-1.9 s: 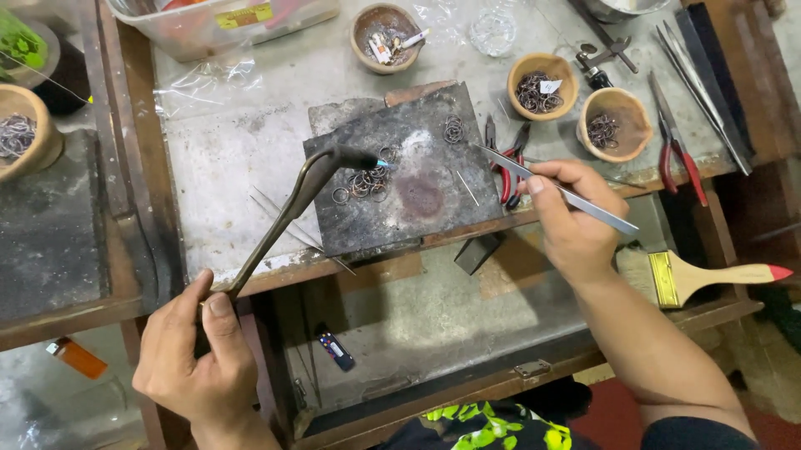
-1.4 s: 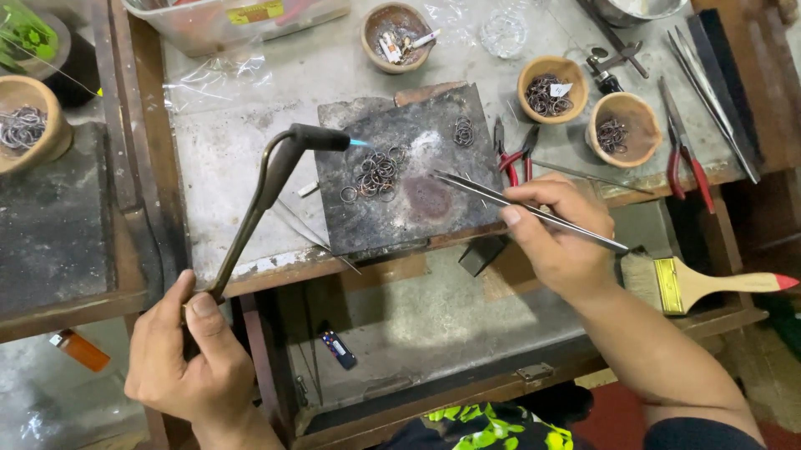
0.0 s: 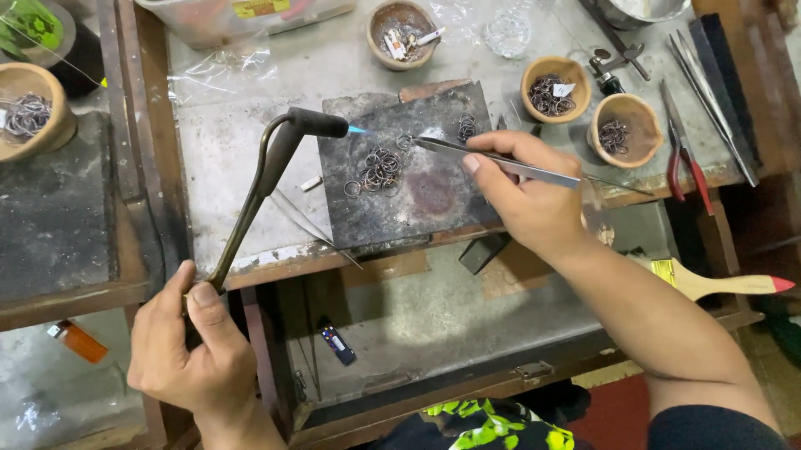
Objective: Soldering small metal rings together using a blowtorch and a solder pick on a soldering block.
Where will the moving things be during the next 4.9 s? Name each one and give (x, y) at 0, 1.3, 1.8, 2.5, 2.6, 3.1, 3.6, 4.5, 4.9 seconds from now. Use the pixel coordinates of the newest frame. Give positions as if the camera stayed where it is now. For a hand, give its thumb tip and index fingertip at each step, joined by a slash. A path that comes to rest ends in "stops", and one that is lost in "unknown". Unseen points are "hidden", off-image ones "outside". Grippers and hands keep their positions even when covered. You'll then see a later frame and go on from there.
brass blowtorch with black nozzle: (250, 210) (333, 242) (340, 242) stops
steel tweezers: (498, 161) (538, 250) (535, 257) stops
small metal ring: (404, 143) (444, 198) stops
left hand: (193, 286)/(185, 267) (268, 282)/(260, 272) (273, 283)/(265, 271) (265, 288)/(254, 268) (263, 288)/(254, 268) (266, 284)/(259, 269) stops
right hand: (472, 158)/(470, 143) (528, 252)/(531, 240) (522, 259)/(527, 249) (520, 260)/(523, 249) stops

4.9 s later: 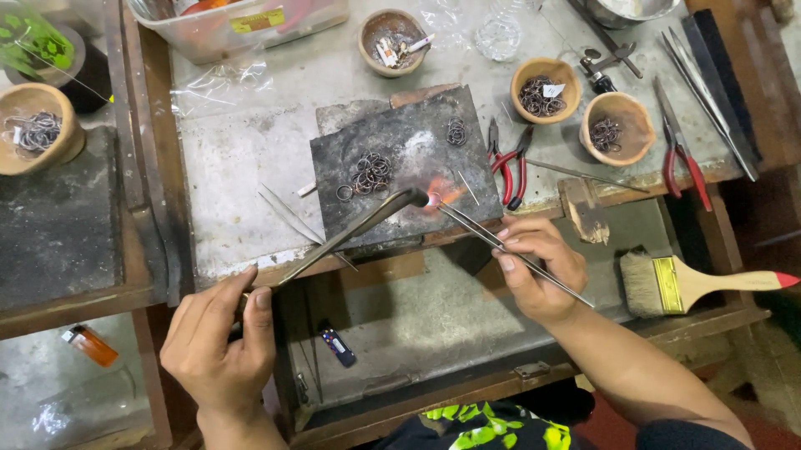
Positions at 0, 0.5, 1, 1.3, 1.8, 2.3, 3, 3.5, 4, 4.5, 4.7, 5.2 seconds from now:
brass blowtorch with black nozzle: (330, 244) (344, 243) (335, 249) (336, 247) (326, 243) (310, 243) (316, 244) (324, 247) (320, 244) (313, 242) (297, 233) (306, 238)
left hand: (261, 285)/(255, 274) (276, 286)/(263, 270) (265, 288)/(255, 272) (268, 287)/(259, 271) (256, 286)/(249, 272) (241, 292)/(231, 272) (245, 292)/(236, 269) (257, 289)/(250, 273) (250, 289)/(245, 268) (244, 289)/(238, 269) (233, 285)/(227, 267) (237, 286)/(234, 268)

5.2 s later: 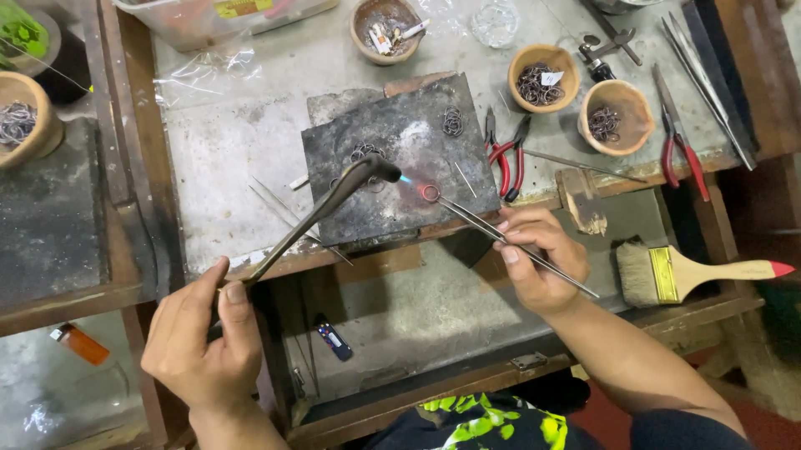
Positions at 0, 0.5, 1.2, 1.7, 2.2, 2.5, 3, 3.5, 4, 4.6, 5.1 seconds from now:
brass blowtorch with black nozzle: (298, 233) (315, 240) (303, 233) (318, 239) (304, 234) (304, 236) (271, 221) (272, 221) (272, 223) (306, 238) (311, 243)
steel tweezers: (518, 247) (517, 248) (519, 248) (521, 244) (517, 250) (529, 252) (533, 225) (547, 216) (536, 210) (528, 203) (538, 214)
short thin solder wire: (464, 179) (464, 179) (464, 179) (464, 179) (464, 179) (464, 179) (464, 179) (467, 198) (444, 198) (446, 198) (457, 228)
left hand: (227, 283)/(224, 265) (238, 286)/(239, 266) (234, 280)/(231, 263) (250, 281)/(249, 264) (237, 279)/(235, 263) (234, 282)/(231, 265) (205, 288)/(199, 267) (205, 288)/(199, 267) (201, 289)/(199, 267) (232, 285)/(229, 266) (239, 289)/(231, 273)
right hand: (506, 248)/(507, 239) (506, 248)/(505, 241) (508, 248)/(507, 239) (512, 244)/(511, 235) (507, 247)/(505, 244) (518, 249)/(516, 243) (522, 224)/(526, 214) (539, 210)/(533, 203) (534, 206)/(525, 202) (527, 200)/(522, 196) (534, 213)/(528, 207)

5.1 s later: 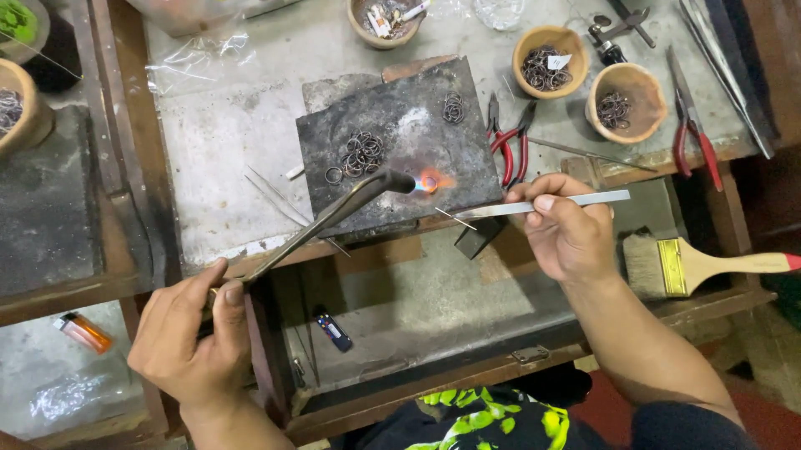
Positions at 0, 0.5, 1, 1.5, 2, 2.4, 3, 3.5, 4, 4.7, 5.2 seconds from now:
brass blowtorch with black nozzle: (304, 235) (310, 235) (316, 235) (318, 237) (325, 226) (312, 226) (319, 231) (316, 231) (324, 234) (323, 232) (299, 219)
steel tweezers: (541, 205) (540, 206) (538, 203) (537, 204) (537, 205) (537, 202) (536, 201) (535, 200) (536, 199) (559, 194) (556, 209)
short thin solder wire: (456, 219) (451, 217) (450, 210) (449, 211) (449, 211) (449, 206) (448, 205) (447, 204) (449, 204) (469, 174) (465, 168)
left hand: (229, 282)/(221, 265) (233, 284)/(228, 260) (243, 282)/(236, 256) (250, 279)/(240, 260) (256, 274)/(243, 250) (238, 276)/(229, 251) (240, 279)/(235, 254) (238, 279)/(232, 254) (246, 279)/(240, 254) (250, 277)/(242, 253) (225, 276)/(219, 253)
right hand: (536, 203)/(529, 197) (534, 204)/(527, 197) (534, 200)/(525, 194) (534, 201)/(527, 195) (533, 202)/(526, 196) (535, 201)/(529, 195) (532, 198)/(526, 194) (533, 197)/(526, 193) (533, 197)/(526, 193) (556, 191)/(549, 185) (548, 208)/(554, 195)

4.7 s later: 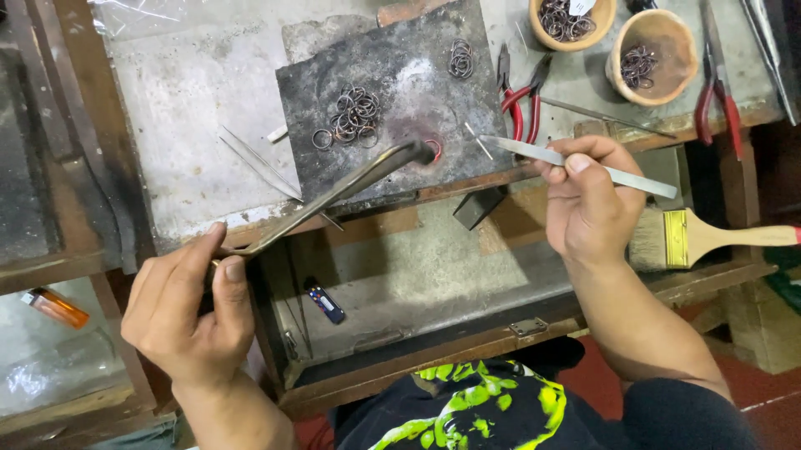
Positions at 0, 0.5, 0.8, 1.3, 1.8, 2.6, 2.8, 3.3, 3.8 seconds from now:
brass blowtorch with black nozzle: (313, 206) (285, 192) (293, 190) (226, 165) (229, 167) (237, 176) (235, 175) (237, 173) (214, 169)
steel tweezers: (577, 165) (575, 182) (571, 188) (553, 169) (552, 167) (573, 181) (577, 181) (582, 124) (530, 176)
small metal ring: (431, 150) (431, 150) (431, 150) (431, 149) (428, 148) (449, 181) (451, 181) (465, 60) hidden
left hand: (230, 260)/(220, 231) (200, 259)/(193, 231) (209, 256)/(197, 229) (156, 262)/(145, 233) (156, 260)/(148, 232) (165, 257)/(156, 232) (165, 259)/(155, 234) (166, 258)/(157, 232) (146, 263)/(139, 236)
right hand: (573, 161)/(566, 154) (566, 182)/(572, 166) (560, 189)/(567, 175) (525, 170)/(529, 154) (524, 161)/(521, 158) (581, 180)/(571, 174) (585, 182)/(574, 176) (563, 114)/(562, 101) (507, 175)/(510, 160)

